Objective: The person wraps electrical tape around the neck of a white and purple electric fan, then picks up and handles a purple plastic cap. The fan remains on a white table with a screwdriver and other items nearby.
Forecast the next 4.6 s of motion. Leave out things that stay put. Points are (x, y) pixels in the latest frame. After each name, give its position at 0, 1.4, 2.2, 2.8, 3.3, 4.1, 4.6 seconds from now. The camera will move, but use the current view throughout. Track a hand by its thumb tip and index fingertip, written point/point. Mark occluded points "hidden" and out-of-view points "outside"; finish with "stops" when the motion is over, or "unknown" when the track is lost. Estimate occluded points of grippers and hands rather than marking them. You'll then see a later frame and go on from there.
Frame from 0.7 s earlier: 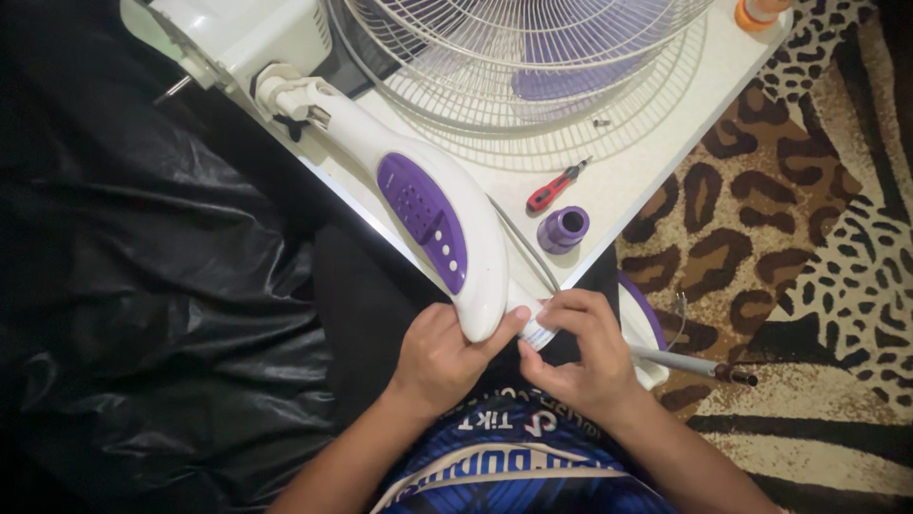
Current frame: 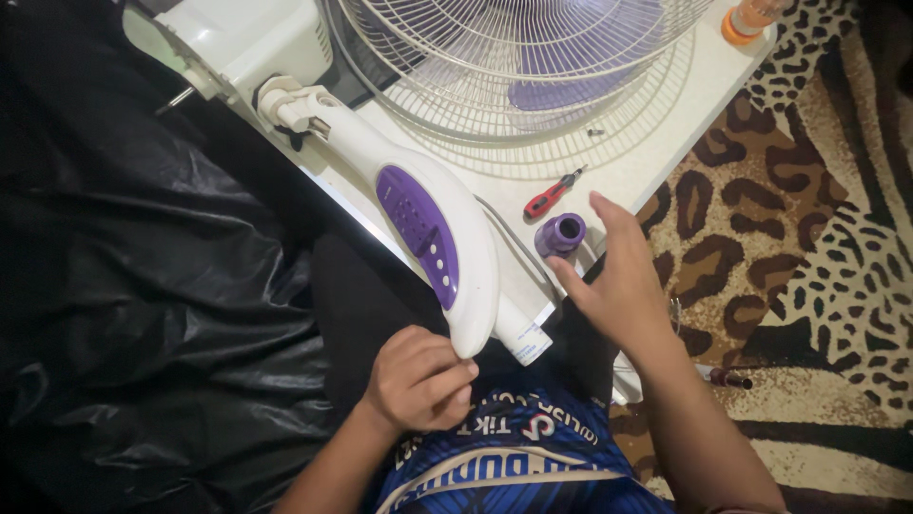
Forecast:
purple plastic cap: (561, 236) (532, 346) (511, 345) (493, 368) (496, 362) (512, 360) (521, 368)
white and purple fan body: (395, 183) (368, 166) (368, 166) (365, 169) (372, 165) stops
white printed tape strip: (531, 346) (525, 321) (533, 306) (506, 329) hidden hidden hidden
left hand: (468, 375)/(469, 368) (559, 412)/(513, 340) (514, 378)/(509, 317) (517, 465)/(484, 334) (518, 420)/(491, 330) (532, 420)/(513, 329) (536, 439)/(522, 337)
right hand: (558, 261)/(598, 203) (522, 382)/(529, 305) (558, 361)/(534, 291) (492, 422)/(535, 335) (492, 393)/(537, 340) (514, 389)/(554, 335) (522, 401)/(565, 346)

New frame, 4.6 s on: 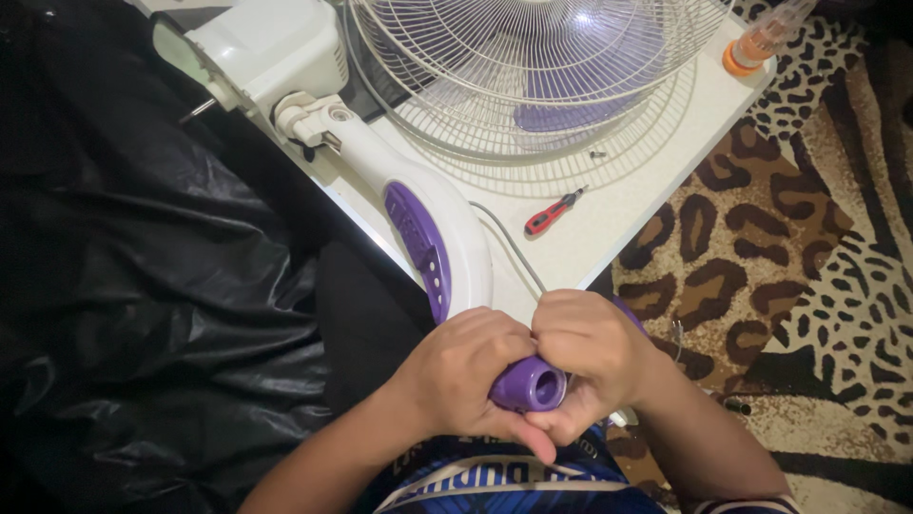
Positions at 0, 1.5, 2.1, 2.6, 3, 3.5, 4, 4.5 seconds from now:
purple plastic cap: (528, 385) (518, 362) (517, 361) (500, 327) (478, 340) (473, 344) (481, 347) (467, 339)
left hand: (541, 457)/(529, 353) (552, 413)/(531, 326) (550, 416)/(523, 318) (530, 365)/(507, 286) (515, 366)/(487, 311) (509, 369)/(476, 319) (510, 380)/(483, 321) (495, 372)/(470, 308)
right hand: (527, 417)/(571, 364) (558, 371)/(548, 333) (560, 369)/(532, 332) (548, 354)/(540, 298) (532, 359)/(521, 307) (512, 379)/(502, 354) (505, 379)/(494, 356) (531, 351)/(552, 342)

